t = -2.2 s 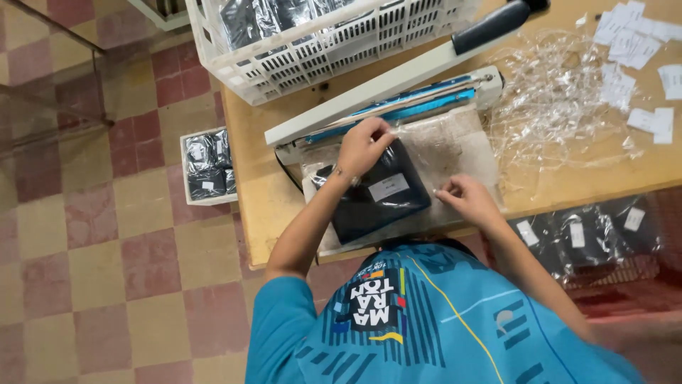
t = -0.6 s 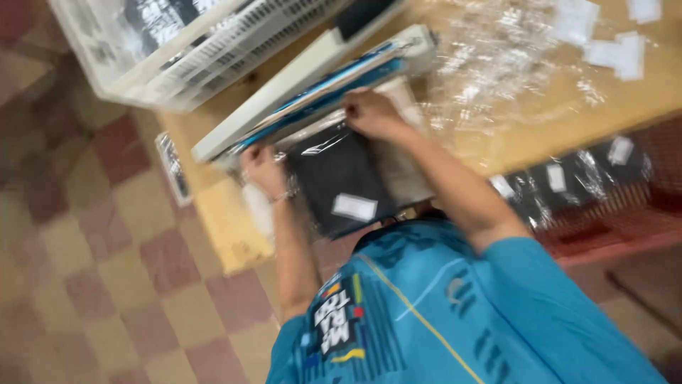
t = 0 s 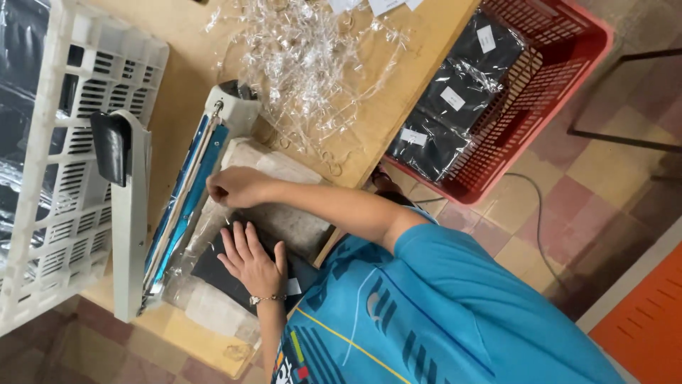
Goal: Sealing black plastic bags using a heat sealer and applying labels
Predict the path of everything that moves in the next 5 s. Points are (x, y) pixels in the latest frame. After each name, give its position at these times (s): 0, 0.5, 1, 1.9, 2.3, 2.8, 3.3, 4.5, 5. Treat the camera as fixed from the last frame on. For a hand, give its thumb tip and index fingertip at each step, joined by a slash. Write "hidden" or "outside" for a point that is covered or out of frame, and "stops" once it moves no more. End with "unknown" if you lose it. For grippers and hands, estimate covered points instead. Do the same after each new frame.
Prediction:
labelled clear packet of black bags: (252, 267) (257, 266) (259, 254) (253, 245) (255, 245) (256, 245) (251, 251) (235, 237) (224, 239)
clear plastic offcut: hidden hidden hidden hidden (191, 187) (209, 135) (218, 7) hidden hidden
left hand: (283, 241)/(249, 224) (221, 259)/(192, 252) (194, 265)/(188, 268) (185, 271)/(179, 278) (185, 271)/(178, 277) (186, 272)/(179, 277) (183, 281)/(177, 284) (170, 261)/(164, 268) (166, 258)/(159, 263)
right hand: (218, 202)/(218, 201) (213, 201)/(219, 204) (205, 194)/(204, 194) (185, 166)/(193, 154) (181, 194)/(186, 187) (203, 133)/(211, 128) outside (198, 169)/(196, 169) (194, 158)/(201, 157)

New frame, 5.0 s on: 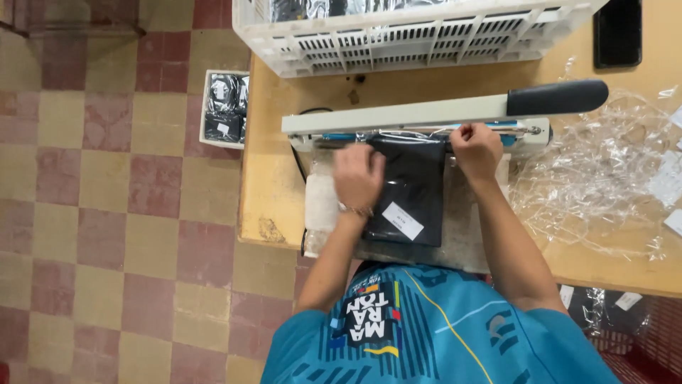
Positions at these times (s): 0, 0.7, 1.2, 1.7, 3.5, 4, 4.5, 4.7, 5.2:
heat sealer arm with black handle: (448, 111) (448, 111) (426, 123) (419, 126) (398, 124) (408, 125) (406, 124) (409, 124) (420, 130)
left hand: (380, 155)/(373, 151) (440, 191)/(431, 151) (443, 183)/(431, 149) (441, 183)/(430, 150) unknown
right hand: (461, 129)/(464, 135) (437, 145)/(441, 149) (433, 101)/(450, 98) (429, 105)/(447, 106) (425, 96)/(444, 110) (430, 100)/(450, 107) (429, 98)/(448, 107) (432, 99)/(452, 108) (433, 106)/(450, 107)

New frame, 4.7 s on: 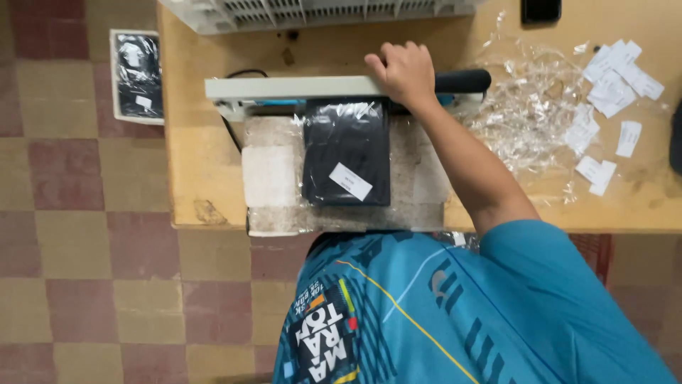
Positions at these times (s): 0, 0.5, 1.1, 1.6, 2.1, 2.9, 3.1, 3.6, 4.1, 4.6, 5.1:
labelled clear packet of black bags: (346, 153) (351, 157) (352, 156) (354, 158) (356, 157) (355, 157) (354, 158) (350, 158) (352, 157) (361, 161) (361, 152)
heat sealer arm with black handle: (347, 85) (359, 91) (359, 91) (358, 93) (357, 91) (356, 88) (356, 90) (355, 90) (359, 91) (387, 86) (402, 70)
left hand: (250, 316)/(238, 288) (340, 147)/(304, 147) (313, 126)/(314, 127) (346, 133)/(334, 128) (344, 135)/(333, 136) (337, 135)/(327, 138) (340, 134)/(327, 138) (334, 138)/(324, 140) (336, 136)/(330, 131) (343, 136)/(338, 128) (335, 139)/(333, 134)
right hand: (369, 56)/(390, 67) (370, 64)/(388, 66) (369, 64)/(386, 67) (367, 65)/(385, 68) (369, 64)/(385, 67) (369, 62)/(386, 67) (368, 62)/(385, 68) (366, 63)/(383, 68) (366, 63)/(382, 69) (373, 74)/(385, 72) (449, 116)/(459, 116)

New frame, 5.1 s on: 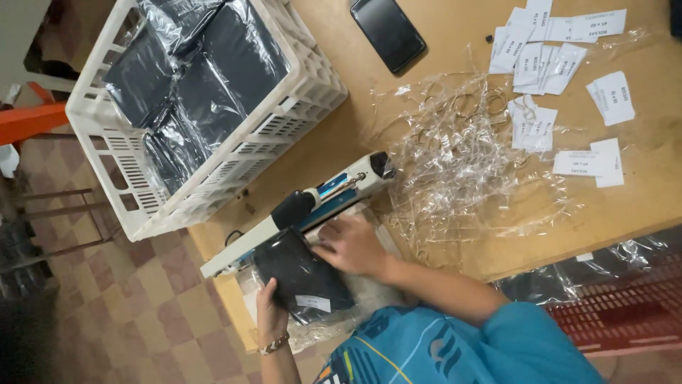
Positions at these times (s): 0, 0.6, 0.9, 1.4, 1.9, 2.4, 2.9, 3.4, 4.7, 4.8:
labelled clear packet of black bags: (302, 276) (302, 282) (302, 282) (307, 288) (311, 292) (311, 293) (312, 295) (303, 315) (291, 324) (291, 324)
left hand: (275, 278)/(278, 269) (276, 281)/(277, 274) (277, 282)/(279, 275) (284, 293)/(280, 277) (287, 296)/(284, 282) (288, 296)/(283, 282) (290, 299)/(283, 285) (295, 318)/(287, 301) (317, 326)/(286, 293) (317, 327)/(286, 293)
right hand: (311, 248)/(324, 240) (403, 201)/(414, 178) (397, 160)/(394, 154) (406, 157)/(393, 143) (384, 167)/(395, 163) (396, 173)/(397, 140) (390, 177)/(388, 176) (300, 281)/(303, 280) (290, 266)/(299, 256) (287, 264)/(296, 255)

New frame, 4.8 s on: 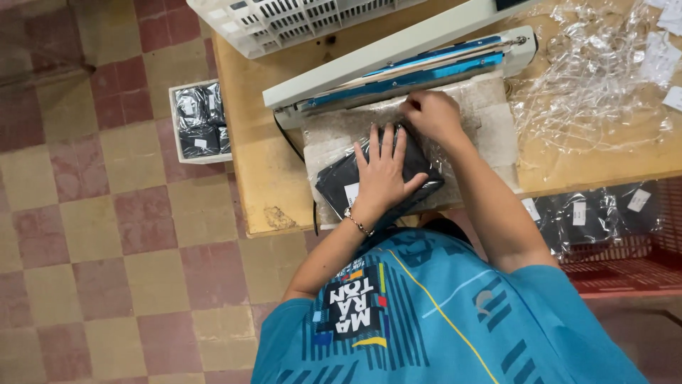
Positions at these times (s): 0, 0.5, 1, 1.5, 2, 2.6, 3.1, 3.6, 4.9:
clear plastic offcut: hidden hidden hidden hidden (444, 128) (457, 127) (453, 125) (454, 122) (526, 94)
left hand: (426, 178)/(402, 131) (428, 176)/(403, 129) (432, 172)/(403, 115) (435, 172)/(407, 118) (445, 189)/(428, 147) (443, 189)/(429, 147) (440, 189)/(441, 158) (439, 180)/(445, 155) (443, 182)/(446, 159)
right hand: (403, 105)/(407, 105) (403, 103)/(407, 103) (409, 102)/(411, 104) (423, 125)/(445, 129) (436, 143)/(443, 145) (457, 136)/(465, 147) (443, 153)/(448, 158) (440, 148)/(448, 149) (527, 93)/(527, 100)

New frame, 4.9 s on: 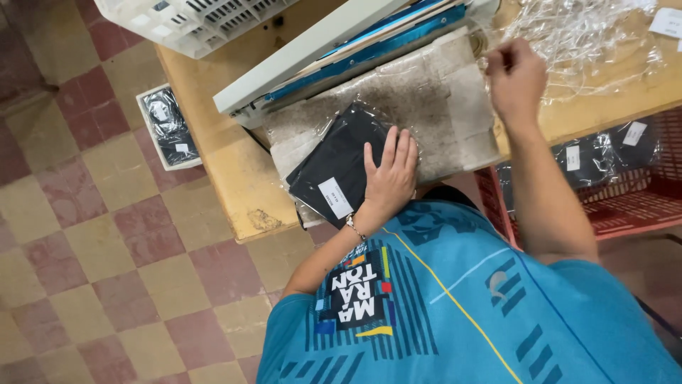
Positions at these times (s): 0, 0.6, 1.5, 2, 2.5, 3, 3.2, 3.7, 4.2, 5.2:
labelled clear packet of black bags: (348, 166) (359, 163) (382, 144) (373, 135) (369, 124) stops
heat sealer arm with black handle: (346, 23) (346, 23) (346, 23) (346, 23) (346, 23) outside (378, 13) (364, 35) stops
clear plastic offcut: (490, 51) outside hidden hidden hidden hidden hidden hidden hidden hidden
left hand: (414, 163)/(413, 139) (350, 104)/(335, 111) (323, 109)/(310, 109) (303, 102)/(290, 99) (294, 95)/(288, 95) (407, 107)/(377, 73) (405, 99)/(376, 69) (396, 92)/(375, 69) (393, 93)/(375, 71) (316, 137)/(314, 144)
right hand: (491, 50)/(493, 57) outside (408, 73)/(411, 76) (384, 65)/(380, 56) (381, 34)/(393, 42) outside (356, 2)/outside (361, 17)/(377, 4) (357, 30)/(378, 12) (358, 34)/(380, 15)

